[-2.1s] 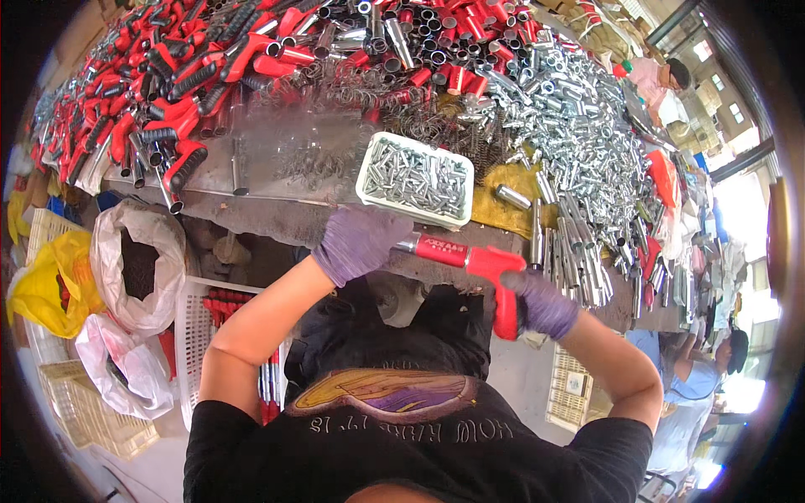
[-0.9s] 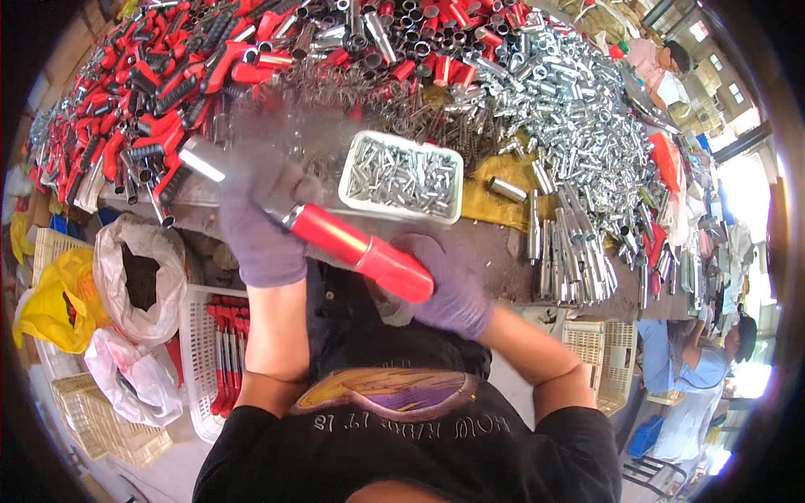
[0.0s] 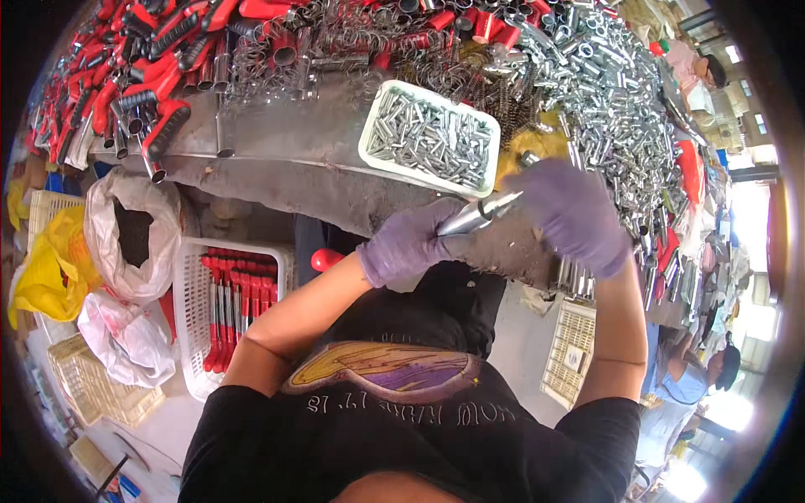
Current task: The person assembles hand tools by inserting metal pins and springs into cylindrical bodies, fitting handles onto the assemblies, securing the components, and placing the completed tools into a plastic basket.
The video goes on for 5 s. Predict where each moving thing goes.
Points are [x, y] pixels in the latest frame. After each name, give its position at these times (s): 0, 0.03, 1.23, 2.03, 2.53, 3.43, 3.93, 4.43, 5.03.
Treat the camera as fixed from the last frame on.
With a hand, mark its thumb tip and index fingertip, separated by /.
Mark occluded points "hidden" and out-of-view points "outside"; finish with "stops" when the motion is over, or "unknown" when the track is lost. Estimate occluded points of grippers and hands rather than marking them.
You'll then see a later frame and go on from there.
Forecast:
red-handled steel tool: [409, 239] [407, 238] [412, 239] [405, 248] [405, 253] [404, 259] [392, 295] [428, 296] [418, 288]
ribbed steel nozzle cap: hidden hidden [543, 162] [483, 229] [482, 242] [480, 248] [329, 235] [396, 275] [390, 271]
left hand: [470, 245]/[462, 223] [470, 245]/[463, 225] [464, 252]/[461, 224] [463, 269]/[469, 236] [461, 274]/[466, 242] [456, 277]/[458, 248] [352, 247]/[354, 266] [432, 284]/[439, 291] [421, 281]/[428, 291]
right hand: [538, 192]/[520, 167] [527, 205]/[507, 178] [557, 169]/[547, 142] [508, 227]/[502, 201] [475, 265]/[481, 225] [466, 266]/[480, 232] [451, 346]/[443, 314] [436, 315]/[435, 295] [423, 303]/[424, 286]

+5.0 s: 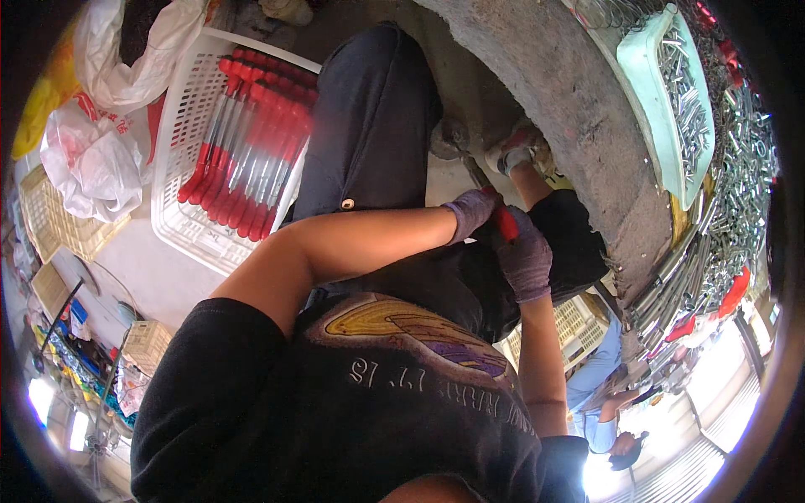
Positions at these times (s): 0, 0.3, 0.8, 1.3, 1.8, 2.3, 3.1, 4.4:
red-handled steel tool: [493, 204] [499, 187] [501, 189] [505, 193] [510, 198] [272, 225] [244, 137] hidden
left hand: [496, 196]/[493, 209] [537, 217]/[536, 201] [519, 251]/[527, 239] [484, 170]/[487, 166] [462, 58]/[469, 62] [306, 232]/[304, 187] [265, 110]/[257, 89] [524, 230]/[561, 217]
right hand: [497, 230]/[508, 211] [492, 200]/[505, 186] [491, 202]/[508, 187] [496, 188]/[512, 163] [570, 271]/[541, 280] [320, 226]/[328, 208] [387, 209]/[393, 185] [684, 237]/[689, 234]

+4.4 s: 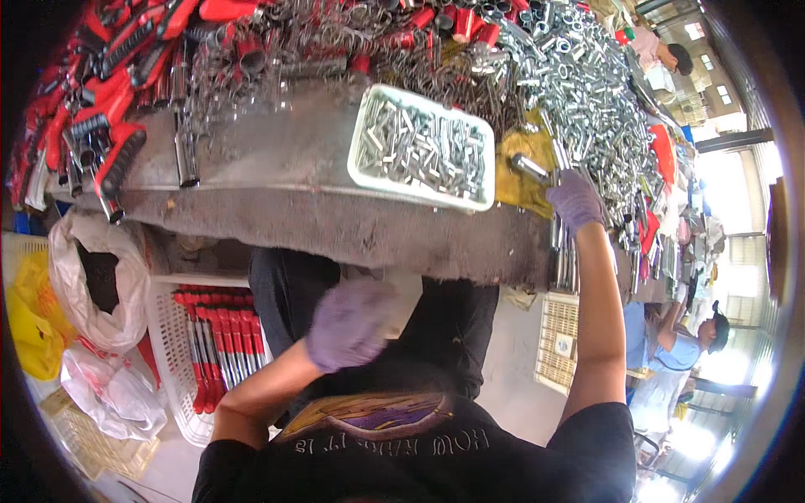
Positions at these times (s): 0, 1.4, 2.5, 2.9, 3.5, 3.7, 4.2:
slim steel rod: [561, 161] [423, 159] [422, 168] [420, 267] hidden hidden hidden
slotted chrome tube: hidden hidden [546, 79] [484, 187] [446, 232] [424, 229] [393, 224]
left hand: [386, 318]/[396, 297] [406, 153]/[426, 162] [400, 180]/[409, 183] [415, 223]/[439, 249] [443, 262]/[452, 251] [412, 260]/[424, 244] [385, 255]/[399, 231]
right hand: [558, 190]/[564, 181] [467, 43]/[461, 29] [559, 37]/[552, 14] [534, 108]/[522, 96] [459, 178]/[453, 186] [429, 163]/[428, 153] [431, 143]/[418, 125]

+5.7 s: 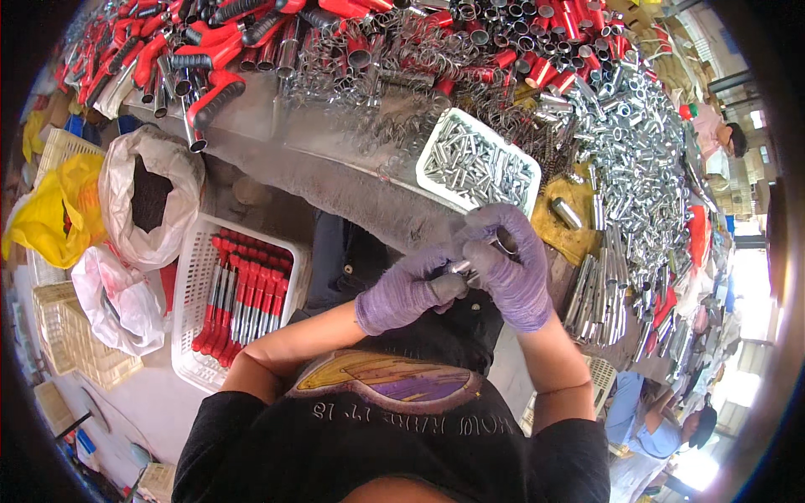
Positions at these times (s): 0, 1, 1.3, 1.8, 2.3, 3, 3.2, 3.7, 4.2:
slotted chrome tube: [463, 267] [480, 181] [498, 190] [470, 217] [469, 224] [467, 219] [463, 228] [433, 198] [437, 196]
red sleeve with white lettering: hidden [554, 66] [586, 136] [504, 207] [503, 215] [505, 211] [502, 221] [450, 170] [461, 167]
red and black pistol-grip handle: hidden hidden hidden hidden hidden hidden hidden [330, 4] [360, 8]
left hand: [463, 286]/[474, 268] [471, 205]/[470, 185] [482, 213]/[479, 190] [496, 242]/[499, 202] [492, 243]/[497, 209] [490, 241]/[505, 203] [486, 255]/[502, 206] [454, 214]/[460, 193] [461, 213]/[470, 173]
right hand: [466, 248]/[472, 228] [539, 73]/[561, 71] [590, 148]/[595, 121] [533, 216]/[531, 169] [546, 138]/[549, 128] [582, 198]/[570, 182] [557, 218]/[548, 198] outside outside

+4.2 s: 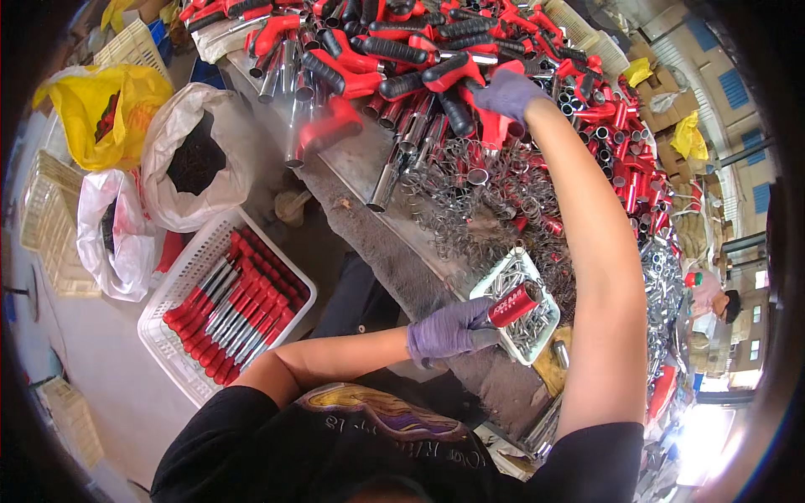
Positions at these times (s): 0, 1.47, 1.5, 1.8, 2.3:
slotted chrome tube: [487, 318] [505, 348] [503, 349] [505, 359] [507, 370]
red sleeve with white lettering: [514, 304] [535, 355] [533, 357] [531, 372] [533, 383]
red and black pistol-grip handle: [491, 118] [618, 420] [624, 418] [587, 409] [579, 409]
left hand: [502, 341]/[517, 310] [510, 376]/[522, 341] [507, 377]/[520, 342] [502, 388]/[521, 351] [500, 387]/[519, 358]
right hand: [484, 101]/[500, 92] [587, 432]/[611, 404] [598, 431]/[622, 403] [577, 424]/[594, 395] [564, 423]/[583, 395]

